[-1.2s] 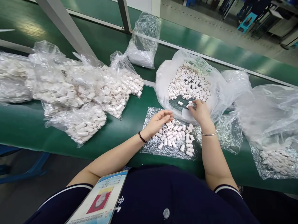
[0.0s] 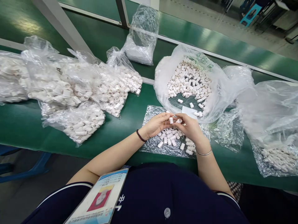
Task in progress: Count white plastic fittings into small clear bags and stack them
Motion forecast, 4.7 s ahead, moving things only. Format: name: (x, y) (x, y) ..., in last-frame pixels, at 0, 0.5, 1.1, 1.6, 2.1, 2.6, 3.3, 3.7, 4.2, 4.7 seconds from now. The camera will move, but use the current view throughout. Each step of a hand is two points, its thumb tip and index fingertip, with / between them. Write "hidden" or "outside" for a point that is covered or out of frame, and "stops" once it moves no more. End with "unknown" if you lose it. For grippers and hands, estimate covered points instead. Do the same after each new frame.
few white plastic fittings: (175, 120) (169, 121) (173, 121) (186, 126) hidden hidden hidden hidden hidden hidden
few white plastic fittings: hidden hidden hidden hidden (182, 98) (172, 112) (170, 118) (169, 117) (187, 123) (190, 127)
left hand: (170, 115)/(175, 116) (167, 111)/(174, 114) (167, 110)/(176, 114) (166, 109)/(172, 110) (168, 110)/(172, 111) (166, 110)/(169, 108) (169, 115)/(172, 116) (166, 110)/(174, 116) (164, 108)/(172, 112) (169, 112)/(173, 113)
right hand: (174, 123)/(173, 116) (168, 126)/(168, 116) (174, 123)/(171, 119) (185, 119)/(184, 117) (181, 99)/(179, 96) (171, 113)/(166, 111) (173, 120)/(169, 116) (169, 121)/(165, 113) (184, 125)/(183, 119) (191, 119)/(190, 116)

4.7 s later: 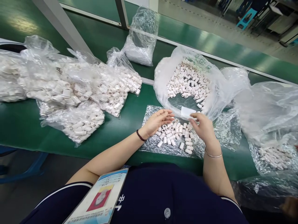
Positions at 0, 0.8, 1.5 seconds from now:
left hand: (169, 111)/(172, 112) (175, 119)/(176, 116) (162, 107)/(172, 111)
right hand: (190, 119)/(189, 116) (171, 124)/(168, 119) (166, 123)/(166, 115)

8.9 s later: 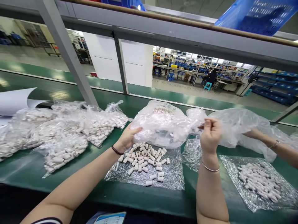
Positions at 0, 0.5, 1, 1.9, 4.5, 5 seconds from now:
clear bag of spare small bags: (161, 129) (133, 96) (136, 108) stops
small clear bag with recycling mark: (198, 123) (236, 139) (231, 135) (171, 135) (163, 126) (167, 122)
left hand: (143, 127)/(142, 121) (124, 101)/(129, 112) (130, 107)/(127, 103) (158, 124)/(156, 126) (142, 120)/(148, 118) (143, 117)/(143, 118)
right hand: (209, 119)/(207, 120) (266, 136)/(266, 138) (259, 131)/(257, 135) (197, 121)/(197, 121) unknown

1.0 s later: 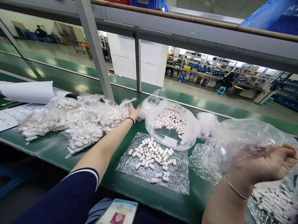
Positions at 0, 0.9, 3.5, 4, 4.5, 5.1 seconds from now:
small clear bag with recycling mark: (251, 146) (183, 137) (177, 126) (181, 124) (166, 116) (154, 113)
left hand: (144, 104)/(141, 101) (173, 124)/(169, 125) (157, 118)/(162, 117) (158, 115)/(157, 116) (153, 109)/(151, 111) (140, 102)/(138, 103)
right hand: (289, 146)/(287, 151) (213, 126)/(212, 126) unknown

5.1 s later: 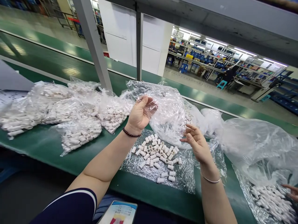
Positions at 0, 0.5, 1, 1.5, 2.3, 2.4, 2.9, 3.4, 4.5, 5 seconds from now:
small clear bag with recycling mark: (163, 111) (168, 110) (183, 116) (196, 129) (183, 120) (184, 121) (188, 129) (182, 127) (182, 124) (199, 123)
left hand: (147, 96)/(145, 98) (140, 90)/(140, 94) (152, 100)/(151, 98) (184, 145)/(185, 141) (165, 115)/(165, 113) (170, 117)/(168, 117) (172, 124)/(164, 134) (169, 119)/(158, 126) (156, 103)/(168, 107) (183, 157)/(191, 165)
right hand: (187, 134)/(185, 126) (202, 130)/(202, 130) (222, 129)/(220, 132) (190, 138)/(193, 141) (219, 135)/(214, 136) (221, 134)/(215, 136) (212, 129)/(208, 139) (207, 132)/(202, 138) (216, 135)/(217, 131) (206, 132)/(224, 120)

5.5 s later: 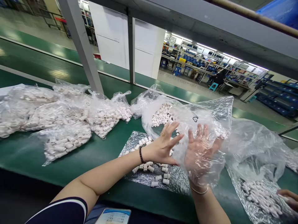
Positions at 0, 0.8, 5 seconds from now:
small clear bag with recycling mark: (203, 137) (223, 149) (103, 159)
left hand: (180, 164)/(184, 135) (174, 134)/(176, 126) (79, 169)/(85, 163)
right hand: (205, 145)/(221, 131) (224, 162)/(267, 150) (127, 214)/(119, 209)

